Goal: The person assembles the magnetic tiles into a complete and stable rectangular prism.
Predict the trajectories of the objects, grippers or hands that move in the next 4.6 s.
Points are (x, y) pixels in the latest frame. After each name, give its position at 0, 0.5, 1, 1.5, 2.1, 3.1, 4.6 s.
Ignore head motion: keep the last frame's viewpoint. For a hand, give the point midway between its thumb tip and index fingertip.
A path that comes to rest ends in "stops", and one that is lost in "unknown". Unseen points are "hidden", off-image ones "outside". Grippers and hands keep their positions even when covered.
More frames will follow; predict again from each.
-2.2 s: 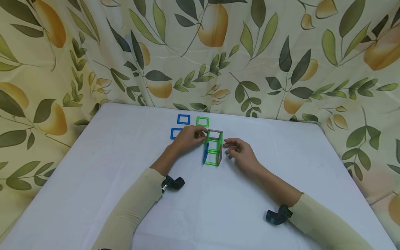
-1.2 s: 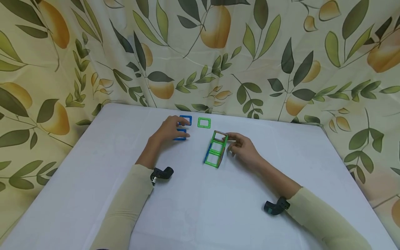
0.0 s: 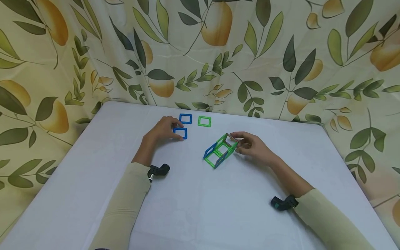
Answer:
blue and green magnetic tile structure: (221, 151) (220, 151) (221, 152) (222, 151) (221, 146) (221, 140) (220, 138)
blue square magnetic tile: (180, 133) (181, 130) (181, 127) (181, 124) (182, 124) (185, 126) (196, 129)
left hand: (190, 133) (190, 130) (191, 127) (190, 124) (190, 123) (193, 125) (204, 128)

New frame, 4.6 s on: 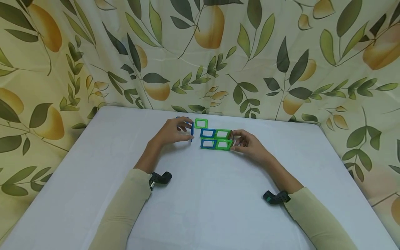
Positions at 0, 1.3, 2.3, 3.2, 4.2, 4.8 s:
left hand: (200, 130) (204, 133) (206, 135) (206, 135) (195, 128) (191, 124)

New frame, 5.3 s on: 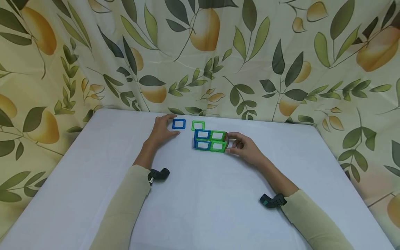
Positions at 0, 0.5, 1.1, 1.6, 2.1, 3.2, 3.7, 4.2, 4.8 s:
blue square magnetic tile: (179, 124) (179, 124) (178, 125) (179, 126) (179, 127) (188, 123) (192, 123) (198, 126) (203, 130)
left hand: (185, 124) (185, 122) (186, 125) (184, 126) (184, 127) (193, 123) (198, 123) (203, 126) (209, 129)

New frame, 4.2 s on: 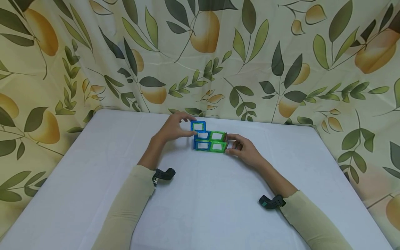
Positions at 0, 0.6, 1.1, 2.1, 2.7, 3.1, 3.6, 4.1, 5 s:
blue square magnetic tile: (198, 126) (203, 131) (204, 133) stops
left hand: (203, 127) (208, 130) (209, 132) (209, 135) (209, 135) (209, 134) (201, 125) (199, 126) (202, 125)

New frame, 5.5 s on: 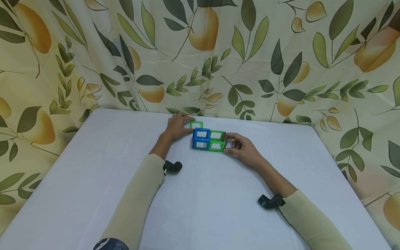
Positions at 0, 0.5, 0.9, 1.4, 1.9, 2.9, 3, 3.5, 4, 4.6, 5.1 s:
green square magnetic tile: (196, 126) (195, 124) (194, 122) (196, 119) (200, 119) (212, 126) (212, 127) (216, 130) (219, 132) stops
left hand: (201, 125) (201, 124) (200, 123) (202, 119) (206, 119) (216, 126) (218, 127) (221, 129) (225, 131) stops

